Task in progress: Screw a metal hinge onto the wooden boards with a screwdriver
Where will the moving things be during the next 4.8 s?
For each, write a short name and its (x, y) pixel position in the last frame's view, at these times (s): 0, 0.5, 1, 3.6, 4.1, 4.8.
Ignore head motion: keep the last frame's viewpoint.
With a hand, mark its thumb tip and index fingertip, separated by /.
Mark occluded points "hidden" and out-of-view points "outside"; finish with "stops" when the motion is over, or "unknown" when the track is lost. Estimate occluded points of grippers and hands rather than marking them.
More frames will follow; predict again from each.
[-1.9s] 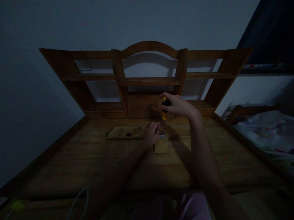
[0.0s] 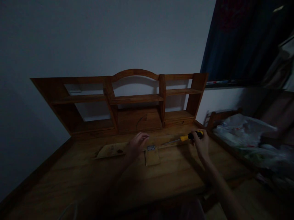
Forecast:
yellow and black screwdriver: (186, 138) (182, 146) (179, 149) (179, 148) (179, 149) (170, 112)
left hand: (148, 138)/(149, 137) (153, 144)/(153, 143) (155, 147)/(155, 146) (150, 153)/(145, 162) (151, 157)/(145, 161) (151, 154)/(143, 158)
right hand: (192, 131)/(196, 132) (188, 141)/(191, 142) (185, 144)/(187, 145) (185, 145)/(187, 145) (185, 144)/(187, 145) (169, 103)/(171, 103)

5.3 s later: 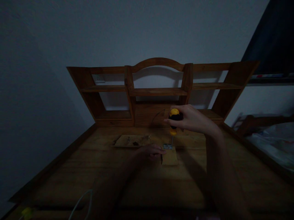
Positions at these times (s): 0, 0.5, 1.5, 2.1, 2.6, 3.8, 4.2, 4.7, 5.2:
right hand: (166, 121)/(174, 122) (164, 123)/(171, 123) (163, 124)/(170, 123) (166, 122)/(173, 122) (165, 123)/(171, 122) (167, 120)/(171, 116) (169, 119)/(172, 116) (169, 119)/(174, 115) (175, 121)/(175, 118)

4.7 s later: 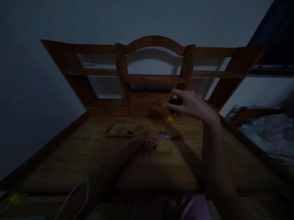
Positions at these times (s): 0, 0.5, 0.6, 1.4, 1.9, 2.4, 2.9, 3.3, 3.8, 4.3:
right hand: (165, 106)/(170, 103) (171, 108)/(172, 106) (173, 109)/(173, 106) (175, 108)/(175, 105) (171, 108)/(173, 105) (163, 106)/(169, 102) stops

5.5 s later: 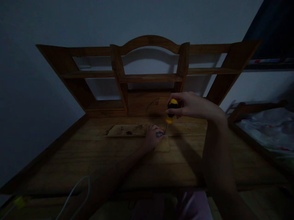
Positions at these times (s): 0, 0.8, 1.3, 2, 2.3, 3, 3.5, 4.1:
left hand: (166, 136)/(164, 134) (156, 139)/(151, 148) (157, 142)/(157, 141) (161, 144)/(161, 139) stops
right hand: (168, 112)/(168, 109) (165, 108)/(170, 107) (168, 107)/(172, 106) (163, 107)/(162, 100) (164, 109)/(161, 104) (175, 117)/(168, 108) (156, 107)/(160, 105) (165, 114)/(163, 108)

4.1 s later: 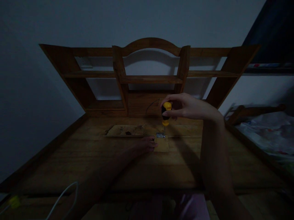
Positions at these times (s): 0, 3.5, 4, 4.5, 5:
right hand: (164, 115)/(163, 109) (171, 126)/(161, 114) (162, 123)/(161, 111) (167, 120)/(164, 113) (160, 118)/(156, 110)

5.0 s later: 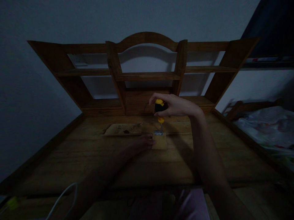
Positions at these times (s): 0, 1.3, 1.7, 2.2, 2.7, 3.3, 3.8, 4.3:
yellow and black screwdriver: (160, 115) (164, 115) (166, 117) (165, 115) (165, 114) (164, 117) stops
right hand: (156, 115)/(152, 107) (157, 115)/(161, 111) (168, 121)/(162, 112) (161, 113)/(166, 107) (156, 109)/(162, 109) (168, 117)/(159, 108) (161, 116)/(162, 102) (169, 115)/(161, 107)

